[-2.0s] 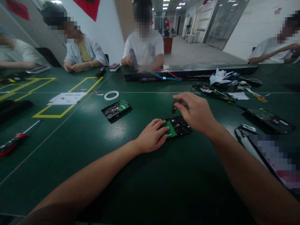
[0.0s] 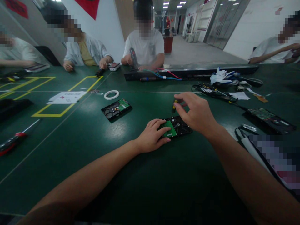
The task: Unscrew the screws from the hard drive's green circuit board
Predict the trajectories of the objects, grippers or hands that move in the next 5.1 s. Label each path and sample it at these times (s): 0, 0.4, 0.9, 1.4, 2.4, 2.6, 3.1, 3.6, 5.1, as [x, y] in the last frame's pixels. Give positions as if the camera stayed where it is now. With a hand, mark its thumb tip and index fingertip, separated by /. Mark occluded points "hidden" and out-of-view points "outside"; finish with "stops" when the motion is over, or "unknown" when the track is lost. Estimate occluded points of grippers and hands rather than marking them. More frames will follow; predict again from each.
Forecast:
left hand: [168, 140]/[171, 129] [169, 139]/[168, 123] [170, 140]/[167, 122] [169, 142]/[167, 123] [169, 141]/[168, 125] stops

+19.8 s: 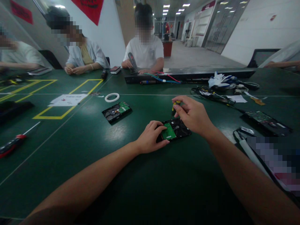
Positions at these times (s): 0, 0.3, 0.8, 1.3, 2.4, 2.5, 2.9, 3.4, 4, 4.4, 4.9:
right hand: [175, 107]/[172, 102] [175, 101]/[172, 102] [177, 101]/[175, 103] [179, 101]/[175, 101] [174, 105]/[167, 106] [174, 104]/[169, 107] [176, 103]/[176, 104] [175, 105]/[171, 108] [175, 105]/[171, 108] [176, 103]/[171, 106] [174, 103]/[174, 106]

